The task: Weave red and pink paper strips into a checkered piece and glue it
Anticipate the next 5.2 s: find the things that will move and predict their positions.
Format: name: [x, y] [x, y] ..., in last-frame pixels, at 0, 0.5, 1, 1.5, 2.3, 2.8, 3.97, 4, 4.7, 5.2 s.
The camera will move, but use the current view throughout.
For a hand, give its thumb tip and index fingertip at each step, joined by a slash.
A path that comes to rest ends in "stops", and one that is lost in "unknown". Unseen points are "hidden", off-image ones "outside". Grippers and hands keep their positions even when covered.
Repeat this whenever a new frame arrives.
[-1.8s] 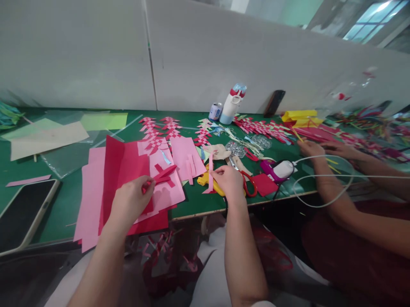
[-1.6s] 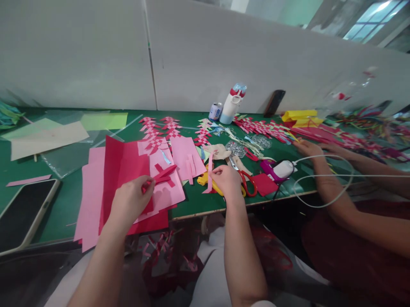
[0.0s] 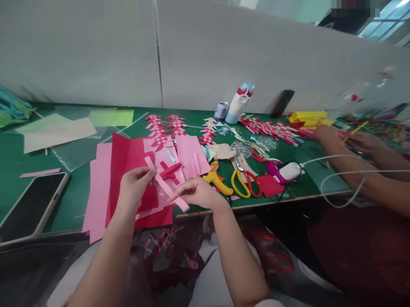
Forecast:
pink paper strip: [167, 187] [172, 178] [173, 178] [170, 184] [168, 185] [168, 184] [163, 182] stops
left hand: [158, 170]/[156, 173] [171, 180]/[171, 185] [174, 182]/[173, 179] [171, 178]/[166, 179] [170, 177]/[166, 178] [169, 175]/[165, 179] [157, 168]/[154, 173] [157, 168]/[154, 173] [153, 166]/[150, 171] [153, 165]/[150, 171]
right hand: [176, 201]/[170, 200] [171, 180]/[175, 177] [172, 180]/[174, 176] [167, 185]/[167, 184] [166, 189]/[167, 186] [166, 189]/[168, 187] [165, 191]/[167, 191] stops

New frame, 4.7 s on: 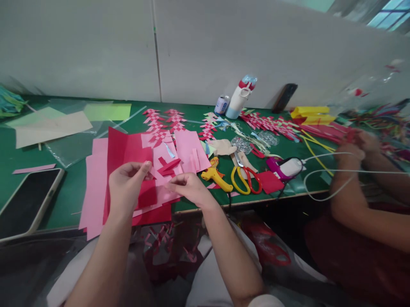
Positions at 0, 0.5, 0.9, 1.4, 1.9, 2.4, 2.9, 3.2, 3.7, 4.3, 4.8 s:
pink paper strip: [160, 178] [160, 178] [160, 179] [162, 176] [175, 185] [169, 187] [169, 181] [165, 187] [160, 187] [155, 192] [152, 182]
red paper strip: [169, 166] [169, 166] [169, 166] [169, 166] [169, 166] [169, 166] [169, 166] [169, 166] [169, 166] [161, 170] [157, 172]
left hand: [150, 162]/[148, 167] [150, 161]/[148, 167] [149, 163]/[148, 167] [149, 163]/[146, 169] [167, 192]/[163, 193] [170, 181]/[165, 184] [164, 177]/[160, 181] [153, 186]/[152, 189] [146, 185]/[146, 190] [143, 187]/[143, 189] [136, 176]/[136, 180]
right hand: [164, 186]/[164, 187] [164, 187]/[165, 188] [166, 189]/[167, 190] [172, 179]/[171, 181] [182, 170]/[182, 173] [172, 176]/[170, 180] [176, 179]/[178, 186] [187, 165]/[186, 170] [179, 163]/[176, 158] [182, 162]/[177, 160] [187, 162]/[187, 159]

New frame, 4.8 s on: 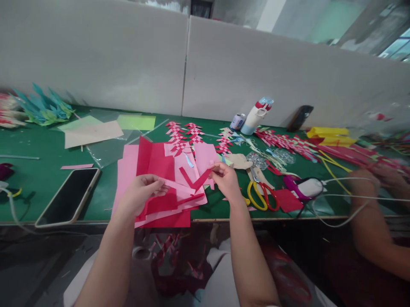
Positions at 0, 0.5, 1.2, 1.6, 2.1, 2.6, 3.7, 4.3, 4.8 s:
pink paper strip: [179, 188] [178, 177] [187, 186] [187, 185] [189, 185] [191, 184] [194, 186] [196, 187] [196, 188]
red paper strip: [202, 178] [210, 186] [209, 188] [206, 186] [206, 186] [205, 186] [204, 186] [206, 189] [205, 190]
left hand: [167, 180]/[164, 184] [165, 174]/[161, 177] [181, 181]/[176, 184] [182, 181]/[177, 184] [182, 180]/[176, 184] [187, 183]/[185, 186] [188, 184]/[189, 183] [194, 184]/[195, 187] [195, 186]/[194, 188]
right hand: [208, 172]/[209, 170] [208, 178]/[211, 177] [202, 179]/[203, 176] [202, 176]/[202, 174] [202, 175]/[204, 173] [200, 173]/[201, 171] [196, 174]/[195, 174] [195, 178]/[195, 180] [194, 178]/[193, 179]

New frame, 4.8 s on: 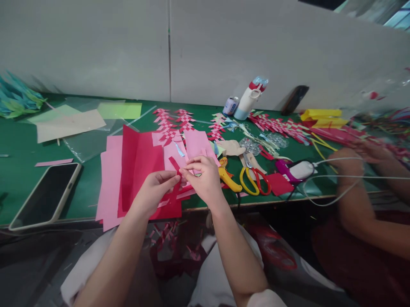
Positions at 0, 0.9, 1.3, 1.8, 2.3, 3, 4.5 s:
left hand: [182, 176]/[183, 178] [182, 177]/[178, 174] [184, 178]/[181, 176] [185, 181]/[186, 185] [183, 182]/[184, 184] [182, 183]/[178, 182] [174, 185]/[171, 190]
right hand: [182, 168]/[181, 169] [187, 171]/[185, 175] [183, 172]/[182, 174] [188, 168]/[187, 171] [192, 165]/[191, 167] [194, 162]/[194, 164] [198, 160]/[197, 163]

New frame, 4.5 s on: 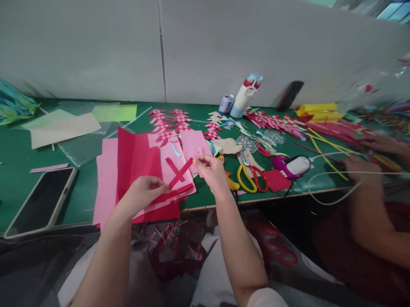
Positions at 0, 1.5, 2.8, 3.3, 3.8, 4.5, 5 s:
pink paper strip: [179, 186] [178, 180] [179, 180] [176, 182] [178, 181] [178, 182] [175, 210]
red paper strip: [176, 179] [167, 194] [162, 199] [165, 200] [165, 199] [158, 199] [146, 213]
left hand: [170, 186]/[168, 191] [172, 181]/[169, 182] [167, 182]/[163, 184] [170, 185]/[166, 184] [169, 183]/[166, 182] [166, 180]/[162, 183] [161, 199]/[160, 200]
right hand: [194, 160]/[193, 162] [183, 173]/[183, 175] [209, 163]/[207, 164] [179, 176]/[177, 178] [184, 175]/[184, 179] [196, 170]/[196, 175] [183, 179]/[184, 178]

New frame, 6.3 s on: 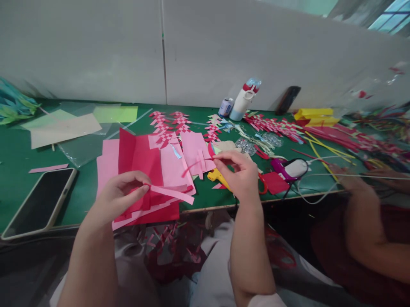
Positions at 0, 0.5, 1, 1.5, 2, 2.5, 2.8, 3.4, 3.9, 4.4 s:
pink paper strip: [172, 194] [177, 197] [181, 213] [174, 190] [174, 187] [175, 186] [175, 186] [173, 185] [173, 184] [170, 178]
red paper strip: [147, 198] [150, 197] [163, 201] [166, 200] [169, 197] [168, 199] [168, 200] [165, 200] [167, 200] [152, 199]
red paper strip: [199, 163] [190, 169] [174, 182] [177, 188] [176, 186] [175, 193] [175, 193] [173, 193] [173, 194] [159, 197]
left hand: [151, 186]/[149, 187] [154, 189]/[153, 190] [169, 195]/[169, 195] [169, 189]/[169, 190] [169, 186]/[169, 187] [170, 185]/[171, 187] [170, 186]/[171, 187] [169, 184]/[169, 186] [172, 183]/[170, 185] [160, 178]/[156, 181]
right hand: [217, 160]/[212, 160] [201, 182]/[194, 186] [184, 192]/[181, 197] [179, 185]/[179, 179] [180, 183]/[180, 182] [178, 182]/[180, 184] [178, 182]/[179, 184] [178, 182]/[176, 184] [179, 181]/[175, 185] [185, 176]/[180, 179]

